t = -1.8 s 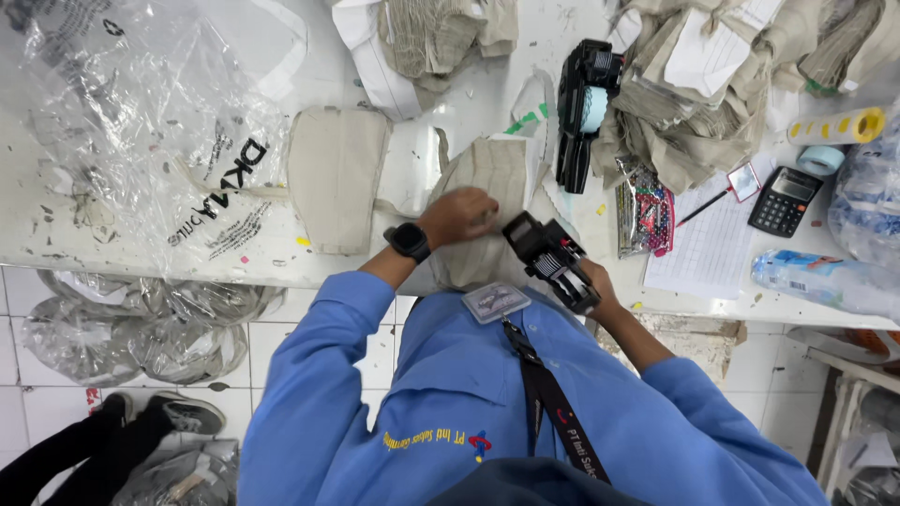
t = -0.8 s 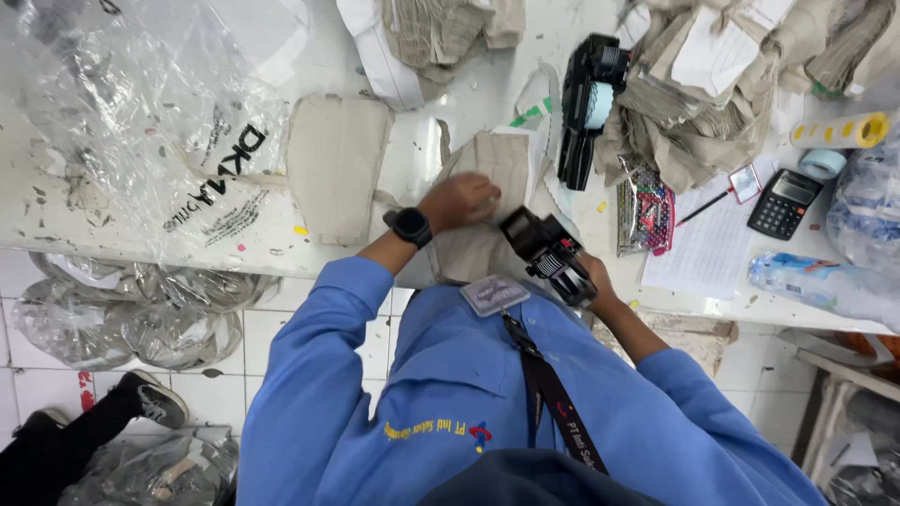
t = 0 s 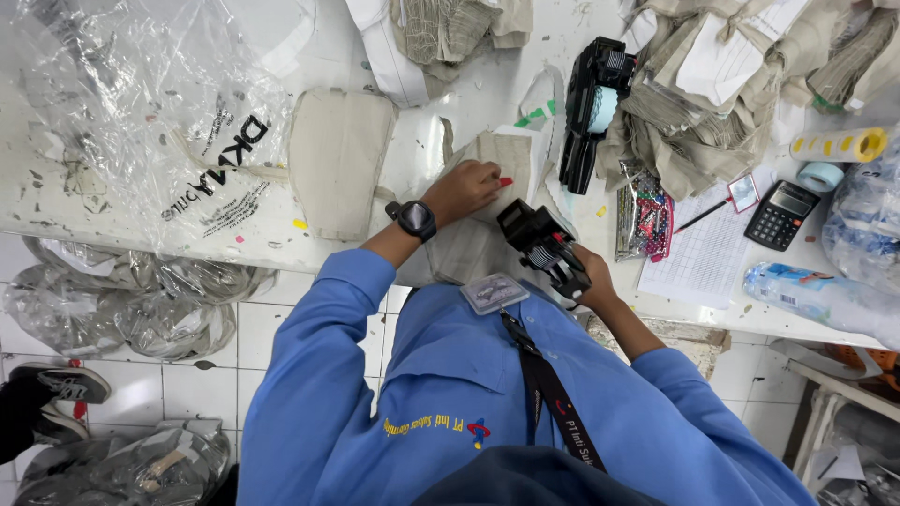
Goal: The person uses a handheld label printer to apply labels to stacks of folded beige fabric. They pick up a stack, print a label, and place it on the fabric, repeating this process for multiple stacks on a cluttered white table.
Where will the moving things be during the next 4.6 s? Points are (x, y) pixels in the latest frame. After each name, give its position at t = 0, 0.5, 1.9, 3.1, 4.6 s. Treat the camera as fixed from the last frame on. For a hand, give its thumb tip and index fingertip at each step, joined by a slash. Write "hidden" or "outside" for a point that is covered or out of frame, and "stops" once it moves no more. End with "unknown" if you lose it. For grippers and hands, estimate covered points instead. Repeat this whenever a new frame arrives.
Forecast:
left hand: (498, 199)/(494, 196) (503, 210)/(502, 207) (512, 222)/(504, 210) (507, 215)/(503, 207) (497, 195)/(497, 185)
right hand: (556, 275)/(564, 272) (567, 287)/(568, 273) stops

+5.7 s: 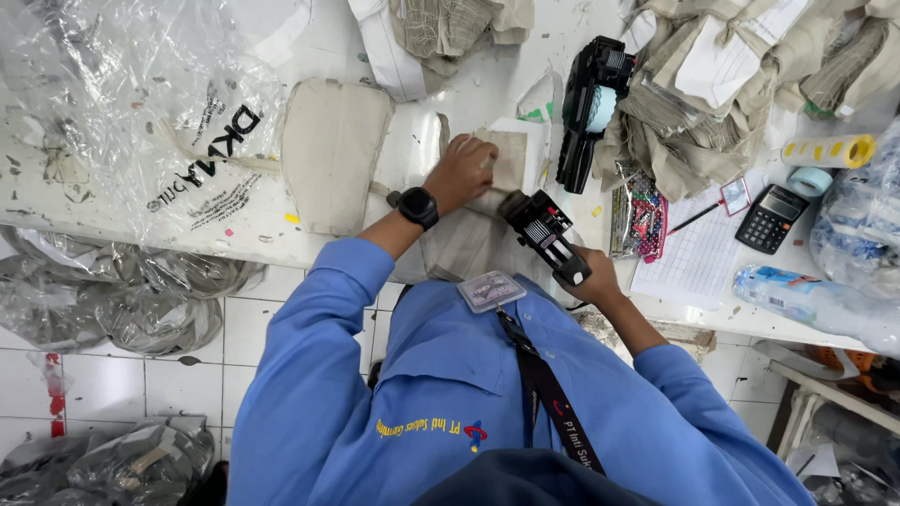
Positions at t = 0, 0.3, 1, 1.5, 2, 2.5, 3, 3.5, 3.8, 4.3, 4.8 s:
black label gun with dark roll: (543, 235) (544, 238) (549, 243) (555, 238) (540, 244) (544, 236) (554, 244) (552, 238) (545, 231) (575, 252) (560, 253)
left hand: (494, 189)/(487, 186) (488, 198)/(482, 193) (506, 203)/(493, 201) (495, 231)/(501, 218) (498, 192)/(492, 189) (495, 185)/(498, 180) (511, 216)/(512, 207) (496, 223)/(496, 210) (504, 172)/(514, 150) (507, 234)/(511, 204) (497, 250)/(496, 233)
right hand: (560, 285)/(568, 269) (563, 285)/(573, 276) (553, 282)/(562, 269) (568, 283)/(576, 273) (562, 285)/(569, 274) (551, 278)/(559, 265) (561, 282)/(569, 269) (569, 287)/(572, 267) (558, 285)/(571, 271) (564, 304)/(579, 309) (552, 299)/(577, 312)

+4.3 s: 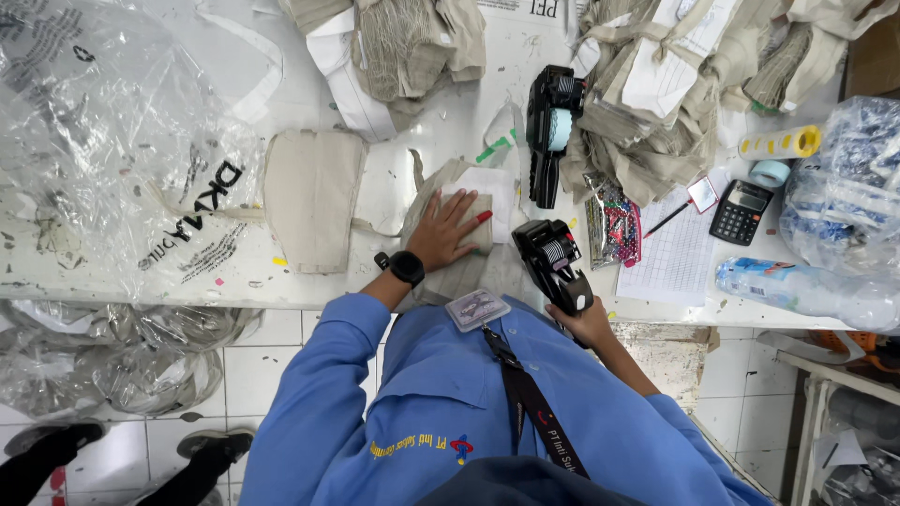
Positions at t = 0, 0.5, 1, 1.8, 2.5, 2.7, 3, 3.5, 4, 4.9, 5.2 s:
black label gun with dark roll: (553, 264) (537, 266) (523, 274) (509, 268) (512, 265) (534, 273) (530, 273) (513, 264) (530, 270) (515, 260) (521, 258)
left hand: (483, 253)/(485, 224) (475, 269)/(473, 253) (477, 238)/(475, 238) (466, 231)/(471, 225) (468, 232)/(472, 223) (474, 250)/(480, 237) (469, 255)/(475, 244) (460, 227)/(459, 224) (465, 254)/(475, 242) (461, 217)/(457, 218) (465, 231)/(470, 231)
right hand: (548, 315)/(564, 319) (534, 312)/(559, 322) (525, 310)/(539, 304) (539, 314)/(538, 289) (534, 311)/(536, 281) (560, 315)/(557, 290) (559, 317)/(561, 295) (539, 312)/(542, 291) (556, 315)/(559, 296) (539, 313)/(540, 277) (533, 305)/(545, 303)

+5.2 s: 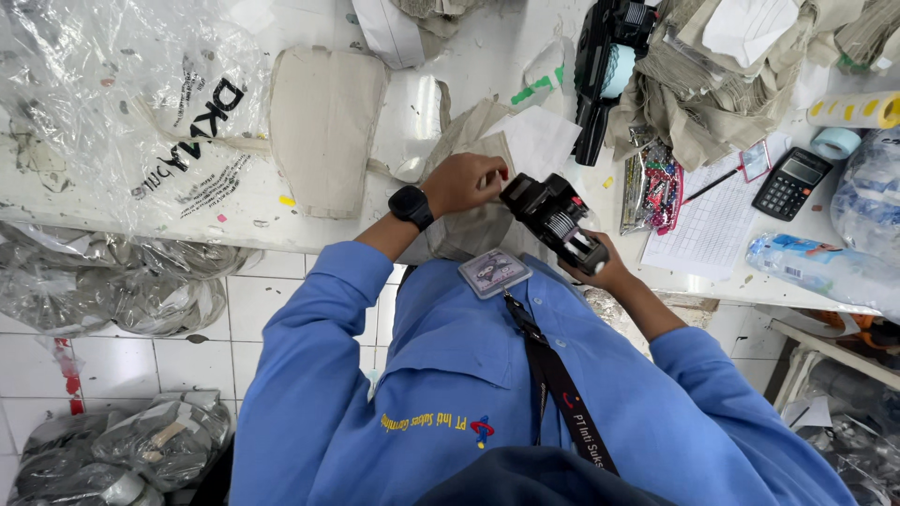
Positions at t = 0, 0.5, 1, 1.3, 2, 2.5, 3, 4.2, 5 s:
black label gun with dark roll: (554, 219) (547, 220) (546, 218) (570, 224) (580, 240) (570, 227) (633, 217) stops
creased beige fabric stack: (468, 183) (467, 183) (469, 184) (468, 183) (477, 186) (483, 184) (480, 178) (477, 228) (484, 198)
white paper pattern sheet: (539, 141) (539, 141) (539, 141) (539, 141) (539, 141) (539, 141) (539, 141) (515, 177) (510, 181)
left hand: (500, 187)/(505, 186) (494, 166)/(489, 168) (489, 168)/(486, 173) (499, 194)/(503, 188) (493, 165)/(494, 181) (495, 176)/(490, 154) (467, 251)/(481, 236) (497, 204)/(489, 155) (446, 281)/(488, 243)
right hand: (561, 272)/(574, 271) (565, 278)/(572, 242) (560, 275)/(575, 262) (567, 273)/(590, 279) (582, 293)/(598, 297) (579, 280)/(597, 275) (610, 245)/(663, 237) (559, 197)/(560, 192) (497, 265)/(489, 232)

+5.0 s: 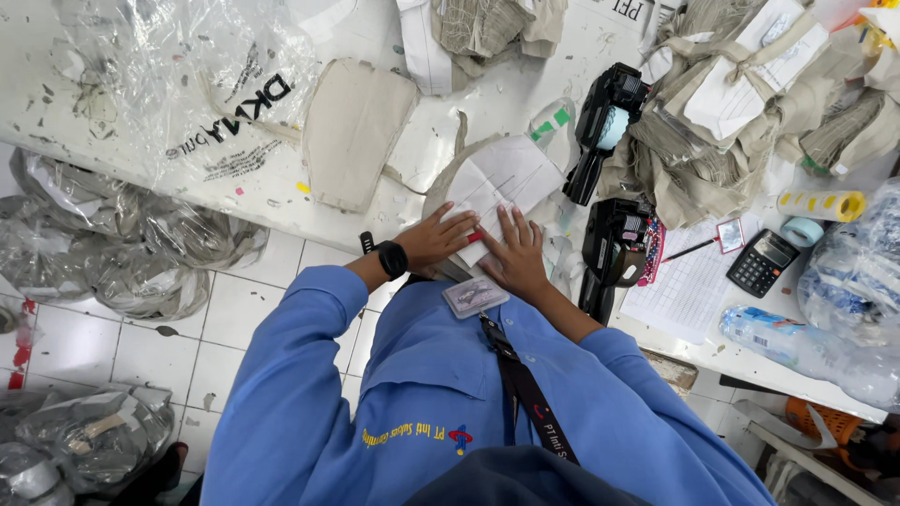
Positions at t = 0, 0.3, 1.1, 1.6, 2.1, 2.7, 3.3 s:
creased beige fabric stack: (478, 208) (473, 207) (248, 125) (259, 107) (253, 99) stops
smooth beige fabric stack: (357, 132) (357, 132) (357, 132) (331, 102) (343, 112) (422, 79) (497, 186)
left hand: (429, 280)/(475, 246) (474, 260)/(490, 230) (168, 154)/(158, 116) (220, 114)/(157, 61) (327, 155)/(323, 147) (397, 161)/(368, 98) (485, 198)/(504, 194)
right hand: (479, 269)/(477, 236) (478, 271)/(493, 226) (250, 121)/(273, 89) (313, 141)/(320, 106) (321, 208)/(330, 151) (449, 92)/(477, 69) (558, 254)/(528, 219)

